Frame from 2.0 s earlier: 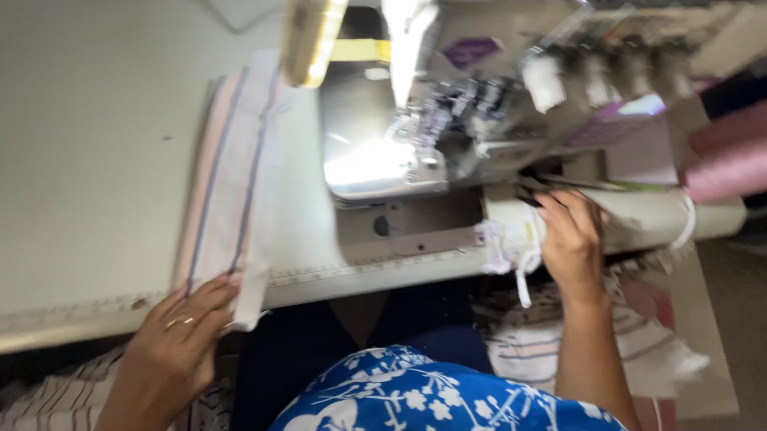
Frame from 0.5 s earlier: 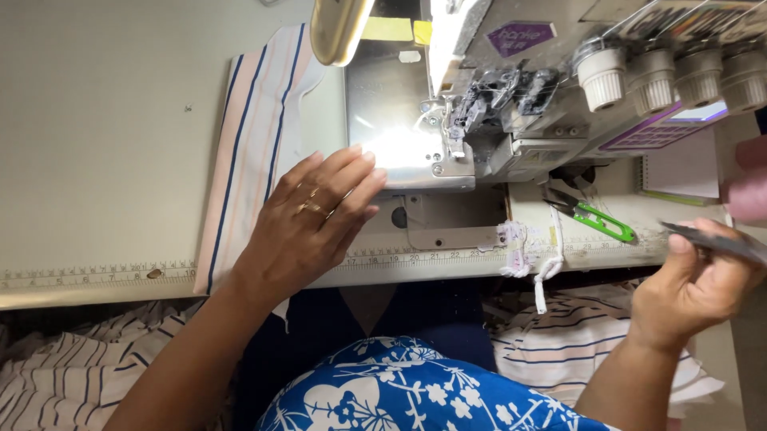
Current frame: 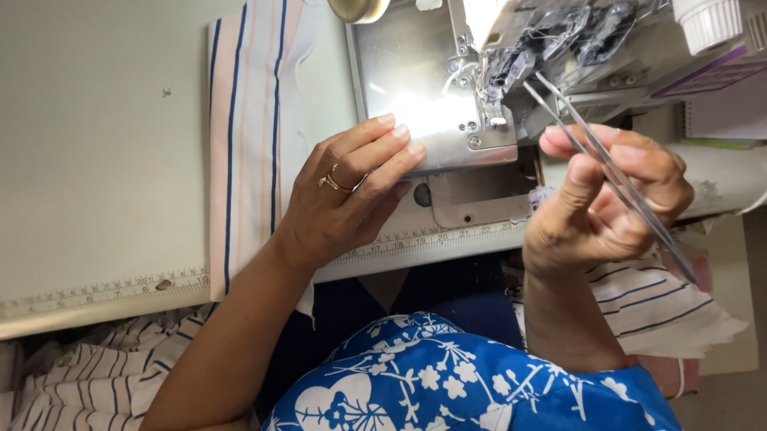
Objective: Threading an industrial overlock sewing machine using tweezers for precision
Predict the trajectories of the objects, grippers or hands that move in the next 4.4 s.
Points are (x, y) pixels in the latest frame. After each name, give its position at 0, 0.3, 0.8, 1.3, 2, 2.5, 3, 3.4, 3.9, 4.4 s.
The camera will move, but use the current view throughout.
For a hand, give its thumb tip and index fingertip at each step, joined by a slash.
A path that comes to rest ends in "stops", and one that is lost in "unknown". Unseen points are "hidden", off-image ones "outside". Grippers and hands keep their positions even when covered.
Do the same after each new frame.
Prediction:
metal tweezers: (614, 176) (570, 140) (547, 133) (561, 132) (589, 131) (585, 136) (623, 129) (587, 162) (566, 154) (573, 169)
left hand: (408, 170)/(416, 151) (407, 170)/(413, 151) (406, 168)/(413, 149) (405, 169)/(412, 151) (405, 171)/(413, 150) (405, 187)/(413, 153) (455, 101)/(458, 65) (456, 82)/(471, 51) (449, 77)/(465, 62) (481, 82)/(469, 63)
right hand: (589, 160)/(617, 157) (560, 136)/(585, 140) (539, 130)/(563, 136) (559, 118)/(569, 130) (580, 108)/(585, 121) (574, 116)/(586, 127) (603, 103)/(613, 110) (576, 142)/(594, 151) (555, 131)/(570, 137) (559, 144)/(572, 151)

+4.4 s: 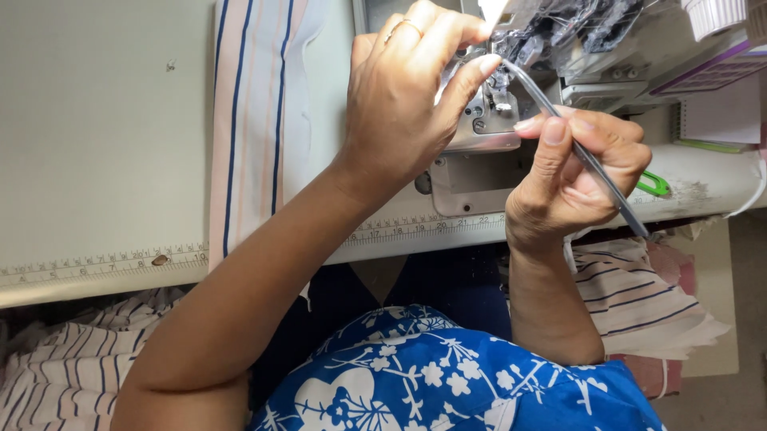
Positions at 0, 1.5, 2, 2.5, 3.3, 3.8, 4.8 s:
metal tweezers: (578, 146) (608, 136) (623, 137) (607, 114) (608, 123) (605, 123) (622, 142)
white thread: hidden hidden hidden hidden (497, 44) (512, 56) (530, 67)
left hand: (491, 60)/(480, 42) (487, 48)/(467, 76) (478, 42)/(466, 58) (477, 32)/(463, 55) (490, 66)/(474, 88) (501, 65)/(487, 81) (517, 88)/(514, 89)
right hand: (564, 124)/(576, 132) (581, 111)/(596, 120) (603, 117)/(617, 123) (592, 95)/(614, 101) (588, 103)/(606, 108) (588, 98)/(601, 106) (592, 109)/(602, 121)

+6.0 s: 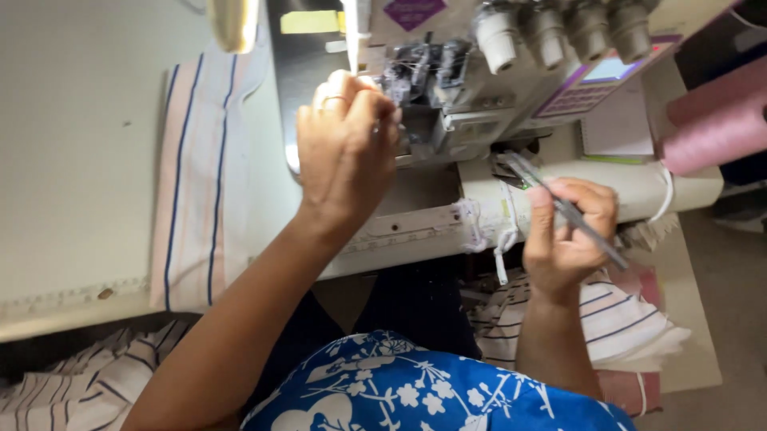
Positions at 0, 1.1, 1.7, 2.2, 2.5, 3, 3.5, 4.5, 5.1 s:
metal tweezers: (566, 208) (570, 174) stops
white thread: hidden (387, 112) (408, 150) hidden hidden hidden (389, 165) (402, 161) (401, 165)
left hand: (397, 105)/(385, 116) (402, 155)/(407, 157) (414, 287)/(408, 289) (354, 162)/(388, 142) (390, 153)/(390, 138) (380, 142)/(383, 113) (314, 36)/outside outside outside
right hand: (542, 189)/(561, 189) (570, 166)/(547, 167) (402, 176)/(420, 152) (417, 177)/(413, 168) (429, 177)/(421, 170) (434, 171)/(425, 164) (410, 186)/(409, 147) (402, 192)/(409, 145) (399, 194)/(406, 144)

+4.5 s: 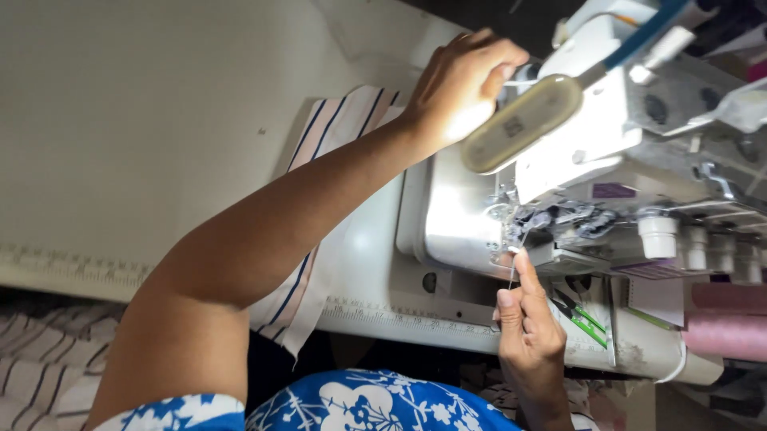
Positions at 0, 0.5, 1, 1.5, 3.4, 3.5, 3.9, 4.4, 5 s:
white thread: (513, 269) (512, 273) (513, 268) (503, 277) (499, 284) (508, 284) (498, 285) (486, 286) (504, 289)
metal presser foot: (512, 237) (512, 237) (514, 238) (503, 233) (479, 223) stops
left hand: (502, 64)/(518, 64) (537, 29)/(516, 41) unknown
right hand: (505, 297)/(522, 257) (503, 298)/(522, 256) (504, 295)/(522, 254) (494, 296)/(496, 262) (494, 377)/(493, 381) unknown

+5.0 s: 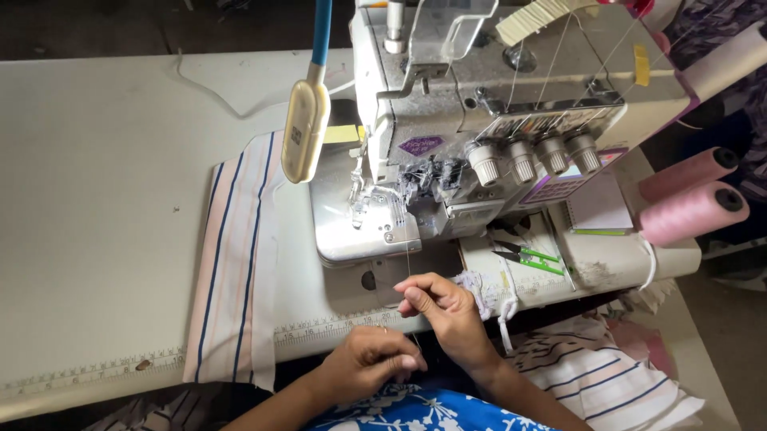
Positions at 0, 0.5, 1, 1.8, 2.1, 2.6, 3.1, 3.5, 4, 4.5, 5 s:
metal tweezers: (557, 248) (557, 248) (557, 248) (557, 248) (557, 248) (557, 248) (584, 223) (460, 342) (460, 310) (483, 308) (487, 307)
green thread snips: (530, 256) (530, 256) (523, 255) (480, 302) (449, 310) (501, 264) stops
white thread: (409, 261) (415, 261) (379, 253) (380, 259) (378, 261) (383, 260) (381, 260) (380, 275) (381, 264) (401, 255) (403, 256)
left hand: (417, 361)/(421, 368) (418, 351)/(453, 340) (401, 295)/(405, 288) (409, 298)/(410, 299) (413, 304)/(412, 304) (417, 312)/(420, 312) (403, 310)/(401, 308) (428, 340)/(419, 338) (399, 310)/(403, 311) (393, 296)/(400, 286) (402, 303)/(406, 286)
right hand: (408, 293)/(397, 289) (451, 360)/(468, 375) (518, 276)/(526, 248) (461, 310)/(467, 281) (436, 310)/(440, 298) (504, 258)/(501, 243) (591, 241)/(589, 227) (478, 363)/(473, 340) (428, 311)/(427, 298) (467, 309)/(481, 299) (465, 303)/(478, 297)

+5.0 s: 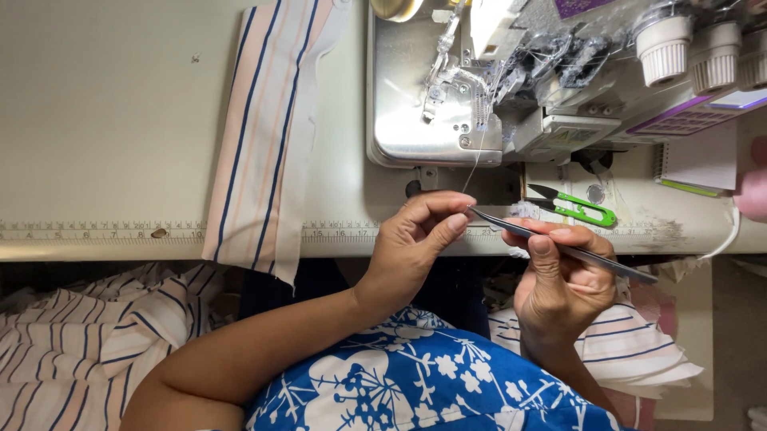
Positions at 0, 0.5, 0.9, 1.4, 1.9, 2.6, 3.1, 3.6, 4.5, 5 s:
metal tweezers: (563, 248) (585, 309) (601, 266) (548, 134) (525, 103) (524, 103) (522, 105) (523, 102) (529, 101) (534, 99)
white thread: (475, 168) (476, 175) (478, 164) (466, 157) (461, 143) stops
left hand: (461, 223)/(470, 205) (476, 222)/(471, 232) (462, 211)/(467, 204) (443, 87)/(458, 66) (457, 68)/(459, 69) (462, 87)/(473, 73) stops
right hand: (539, 238)/(556, 234) (524, 271)/(538, 270) (552, 247)/(574, 247) (537, 126)/(555, 129) (531, 103)/(550, 106) (531, 105)/(550, 105) (530, 103)/(550, 104) (531, 101)/(549, 101) (535, 99)/(552, 106) (537, 95)/(558, 104)

